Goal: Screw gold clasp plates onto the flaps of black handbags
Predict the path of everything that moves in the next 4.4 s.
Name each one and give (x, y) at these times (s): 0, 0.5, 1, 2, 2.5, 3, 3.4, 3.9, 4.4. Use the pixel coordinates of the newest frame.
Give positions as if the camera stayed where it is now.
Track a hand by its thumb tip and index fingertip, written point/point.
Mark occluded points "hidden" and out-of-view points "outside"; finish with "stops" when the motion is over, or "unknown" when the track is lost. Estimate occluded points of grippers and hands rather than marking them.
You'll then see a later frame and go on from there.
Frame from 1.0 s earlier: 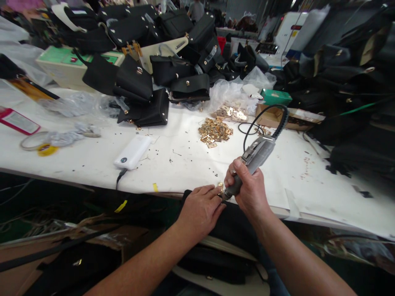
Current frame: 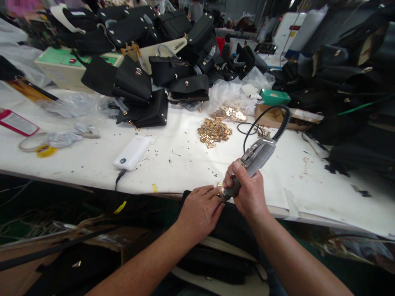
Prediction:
gray electric screwdriver: (250, 165) (252, 165) (260, 159) (228, 156) (231, 154) (256, 149) (263, 166) (266, 159) (254, 158)
left hand: (223, 206)/(225, 201) (223, 205)/(225, 201) (223, 208)/(223, 203) (222, 206)/(222, 203) (231, 222)/(223, 203) (223, 209)/(223, 203) (223, 217)/(225, 203) stops
right hand: (233, 163)/(233, 176) (233, 164)/(234, 176) (241, 156)/(241, 166) (211, 160)/(218, 168) (212, 161)/(219, 169) (236, 154)/(236, 162) (265, 154)/(259, 162) (258, 151)/(252, 162) (242, 153)/(238, 164)

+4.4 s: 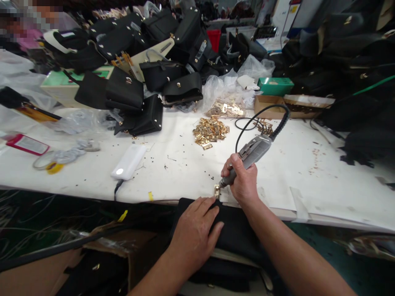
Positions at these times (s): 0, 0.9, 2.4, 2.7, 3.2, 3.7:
gray electric screwdriver: (246, 160) (251, 171) (250, 166) (242, 165) (239, 169) (217, 168)
left hand: (219, 223)/(222, 210) (218, 211)/(223, 206) stops
right hand: (232, 155)/(231, 167) (244, 160)/(243, 171) (235, 160)/(235, 172) (222, 165)/(224, 175) (214, 175)/(219, 184) (199, 180)/(209, 186)

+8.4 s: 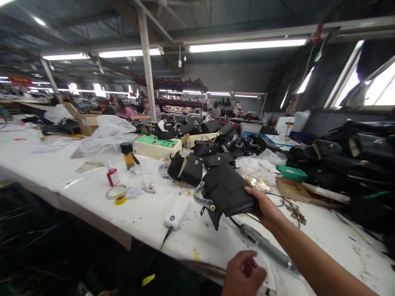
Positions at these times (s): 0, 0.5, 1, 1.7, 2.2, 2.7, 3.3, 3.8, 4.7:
black handbag: (227, 192) outside outside outside outside outside outside outside outside
gold clasp frame: hidden hidden hidden hidden (246, 197) (274, 242) (269, 255) stops
left hand: (264, 269)/(257, 258) outside unknown
right hand: (246, 189)/(243, 192) outside unknown

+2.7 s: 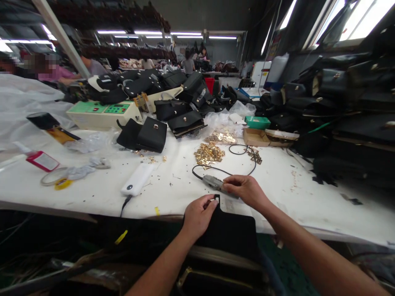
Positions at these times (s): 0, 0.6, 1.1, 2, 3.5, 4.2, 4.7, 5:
black handbag: (222, 247) (224, 259) (222, 258) (222, 255) (228, 279) (226, 268) stops
gold clasp frame: (223, 187) (217, 198) (216, 201) (217, 199) (221, 221) (215, 208) stops
left hand: (215, 201)/(216, 199) (216, 201)/(220, 198) (215, 200)/(219, 202) (215, 199)/(218, 204) (218, 234)/(219, 219) (215, 219)/(218, 218) (216, 219)/(219, 219) (215, 219)/(218, 222)
right hand: (223, 185)/(221, 185) (220, 198)/(213, 196) (220, 199)/(213, 197) (218, 198)/(214, 199) (223, 217)/(220, 219) (219, 204)/(215, 206) (220, 203)/(217, 204) (221, 210)/(217, 204)

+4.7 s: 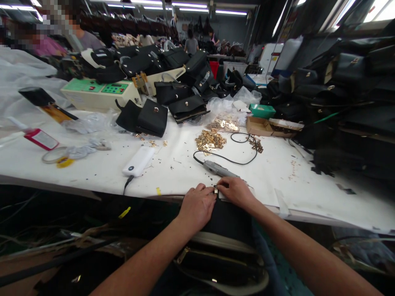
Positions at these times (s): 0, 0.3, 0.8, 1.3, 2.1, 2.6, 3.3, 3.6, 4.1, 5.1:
gray electric screwdriver: (222, 171) (222, 171) (222, 171) (222, 171) (222, 171) (222, 171) (222, 171) (222, 171) (222, 171) (227, 151)
black handbag: (221, 241) (220, 241) (219, 239) (218, 239) (218, 238) (219, 239) (219, 237) (221, 240) (223, 219) (222, 214)
right hand: (219, 186)/(217, 188) (220, 192)/(217, 188) (221, 192)/(218, 188) (221, 192)/(218, 188) (220, 191)/(218, 189) (220, 192)/(218, 189) (222, 192)/(219, 188) (221, 193)/(219, 188) (221, 184)/(218, 180) (228, 157)/(230, 153)

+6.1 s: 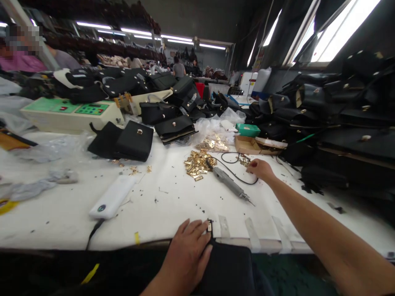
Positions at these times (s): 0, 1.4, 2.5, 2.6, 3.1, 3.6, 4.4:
gray electric screwdriver: (230, 183) (230, 183) (230, 183) (230, 183) (230, 183) (230, 180) (313, 179)
black handbag: (222, 270) outside (218, 294) (218, 293) (219, 293) (225, 258) (228, 263)
gold clasp plate: (247, 165) (210, 226) (210, 225) stops
left hand: (207, 246)/(214, 239) (210, 245)/(214, 238) (210, 245)/(215, 235) (210, 245)/(215, 235) (209, 245)/(216, 236) (209, 241)/(215, 231) (210, 242)/(216, 230)
right hand: (248, 169)/(249, 168) (211, 224)/(210, 225) (214, 221)/(211, 225) (214, 221)/(211, 225) (218, 209)/(216, 209) (231, 187)/(232, 183) (301, 168)/(299, 177)

